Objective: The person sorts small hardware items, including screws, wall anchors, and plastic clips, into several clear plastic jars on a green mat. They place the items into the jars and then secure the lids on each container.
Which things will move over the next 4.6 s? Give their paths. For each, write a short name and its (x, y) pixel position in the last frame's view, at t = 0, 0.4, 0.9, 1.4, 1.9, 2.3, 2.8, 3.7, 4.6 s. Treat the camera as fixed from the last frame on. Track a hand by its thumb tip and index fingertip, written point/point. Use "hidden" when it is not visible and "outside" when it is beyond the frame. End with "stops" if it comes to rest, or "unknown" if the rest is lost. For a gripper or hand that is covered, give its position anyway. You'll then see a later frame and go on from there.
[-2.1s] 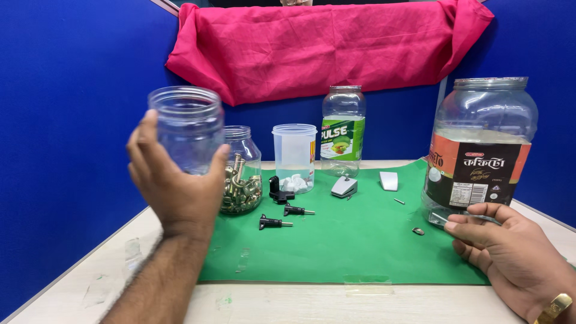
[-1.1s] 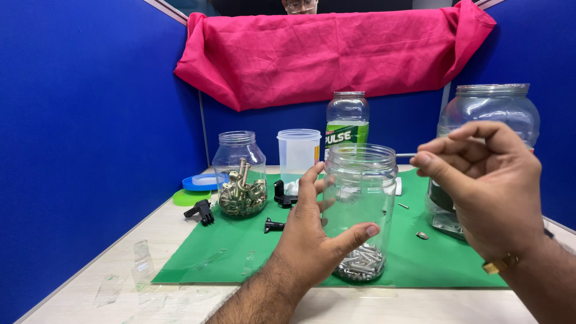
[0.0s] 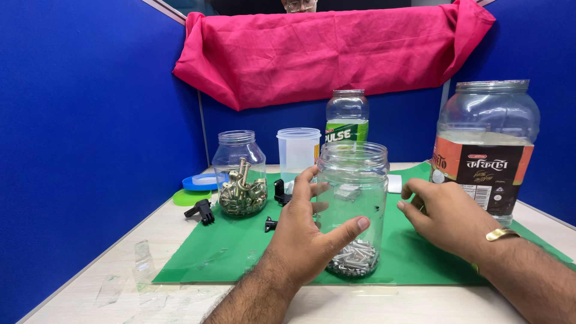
short silver screw: (403, 203) (403, 203) (403, 203) (403, 203) (403, 203) (403, 203) hidden hidden (365, 150)
small brass fastener: (419, 210) (417, 194) (414, 174) (413, 139) (373, 192) hidden hidden hidden hidden
left hand: (367, 224)/(317, 166) (366, 224)/(316, 167) (369, 223)/(318, 168) (372, 220)/(314, 158) (375, 211)/(366, 202) (339, 179)/(336, 166) (238, 136)/(242, 135) (237, 128)/(233, 124) (255, 213)/(261, 211)
right hand: (396, 203)/(406, 199) (433, 237)/(413, 227) (425, 182)/(426, 162) (422, 151)/(419, 141) (393, 198)/(399, 185) (404, 168)/(410, 155) (389, 205)/(384, 184) (383, 203)/(377, 199) (380, 144)/(377, 147)

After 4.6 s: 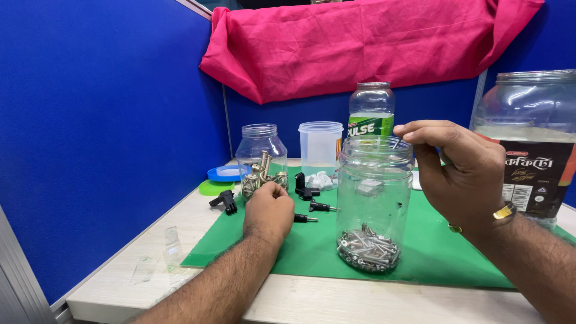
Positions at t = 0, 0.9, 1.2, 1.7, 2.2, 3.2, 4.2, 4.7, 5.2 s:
black thumb screw: (302, 219) (310, 196) (333, 206) (343, 203) (358, 189) (402, 147) hidden hidden hidden
black thumb screw: (321, 207) (321, 207) (321, 207) (321, 207) (321, 207) (321, 207) (325, 217) (324, 178) (340, 149)
left hand: (281, 203)/(286, 201) (309, 204)/(305, 197) (338, 212)/(331, 207) (337, 203)/(332, 193) (322, 206)/(317, 209) (294, 201)/(289, 185) (318, 212)/(316, 213) (316, 177)/(307, 182) (334, 126)/(326, 122)
right hand: (414, 135)/(411, 138) (384, 185)/(379, 165) (362, 200)/(355, 194) (358, 204)/(350, 204) (421, 164)/(418, 154) (432, 145)/(421, 136) (413, 203)/(388, 171) (396, 223)/(380, 178) (397, 227)/(379, 181)

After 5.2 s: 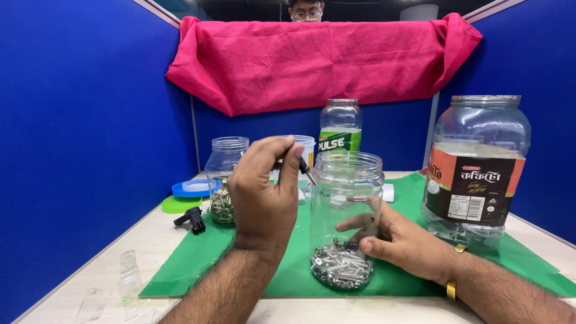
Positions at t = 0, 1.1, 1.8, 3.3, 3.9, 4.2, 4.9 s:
black angled plastic mount: (190, 220) (190, 220) hidden (279, 195) (291, 178) (290, 178) (285, 174)
left hand: (300, 146)/(292, 141) (348, 182)/(350, 152) (222, 223)/(187, 205) (278, 196)/(282, 178) (291, 182)/(279, 188) (282, 182)/(275, 178) (284, 186)/(268, 179)
right hand: (362, 241)/(345, 196) (362, 241)/(347, 197) (358, 242)/(342, 199) (355, 236)/(341, 197) stops

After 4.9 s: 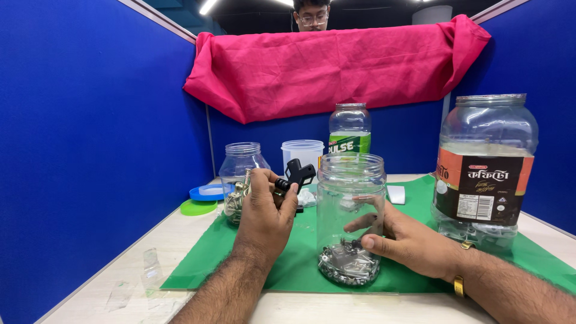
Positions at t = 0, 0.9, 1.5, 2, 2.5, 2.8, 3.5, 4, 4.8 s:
black angled plastic mount: (296, 176) (292, 180) (314, 140) (354, 152) (352, 184) (354, 188) (352, 244) stops
black plastic buckle clip: (298, 209) (298, 209) (298, 209) (298, 209) (298, 209) (298, 209) (298, 209) (292, 199) (296, 213)
left hand: (295, 189)/(279, 181) (283, 183)/(270, 182) (302, 139)/(284, 126) (347, 142)/(336, 129) (346, 156)/(343, 162) (341, 153)/(339, 159) (302, 209)/(284, 175) (308, 224)/(303, 218) (306, 223)/(296, 197)
right hand: (363, 236)/(351, 198) (362, 240)/(351, 199) (366, 238)/(352, 199) (371, 240)/(356, 202) stops

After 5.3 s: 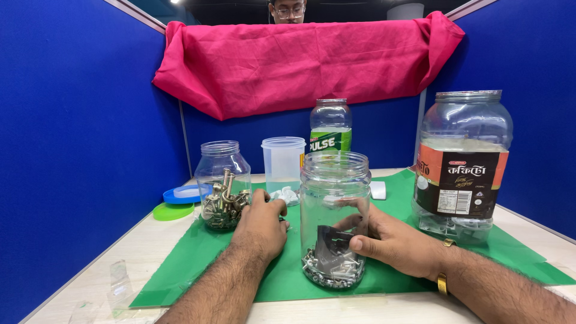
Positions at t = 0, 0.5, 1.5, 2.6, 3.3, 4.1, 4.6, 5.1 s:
clear straight jar of silver screws: (335, 221) (334, 220) (335, 221) (337, 220) (339, 220) (336, 220) (328, 214) (256, 205)
black plastic buckle clip: (279, 216) (270, 186) (277, 189) (318, 147) (337, 242) (337, 242) hidden hidden
left hand: (284, 227)/(283, 215) (282, 201)/(284, 183) (281, 203)/(273, 171) (318, 151)/(318, 135) (330, 156)/(334, 155) (319, 177)/(317, 155) (354, 215)/(307, 165) (286, 196)/(221, 167)
right hand: (352, 238)/(336, 201) (352, 238)/(335, 201) (352, 238)/(335, 202) (356, 238)/(338, 203) (356, 238)/(339, 203) (368, 223)/(341, 202) (354, 210)/(350, 205) (352, 227)/(364, 200)

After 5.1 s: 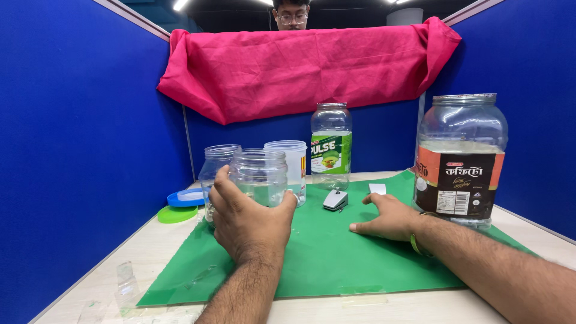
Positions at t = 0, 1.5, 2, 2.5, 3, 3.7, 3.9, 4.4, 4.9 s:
clear straight jar of silver screws: (259, 207) (235, 211) (233, 211) (236, 212) (236, 212) (236, 212) (240, 212) (244, 214) (254, 216)
clear rounded jar of brass bolts: (221, 186) (221, 186) (221, 186) (221, 186) (222, 190) (254, 186) stops
left hand: (289, 198)/(225, 170) (291, 194)/(266, 174) (265, 193)/(194, 170) (154, 169)/(161, 184) (193, 181)/(196, 184) (218, 196)/(222, 190) (221, 196)/(228, 194) (214, 190)/(228, 207) (230, 197)/(233, 203)
right hand: (355, 229)/(367, 202) (349, 215)/(346, 213) (355, 208)/(348, 210) (356, 204)/(350, 207) (358, 204)/(352, 206) (358, 205)/(351, 206) (360, 207)/(350, 205) (355, 209)/(351, 202) (339, 214)/(333, 207)

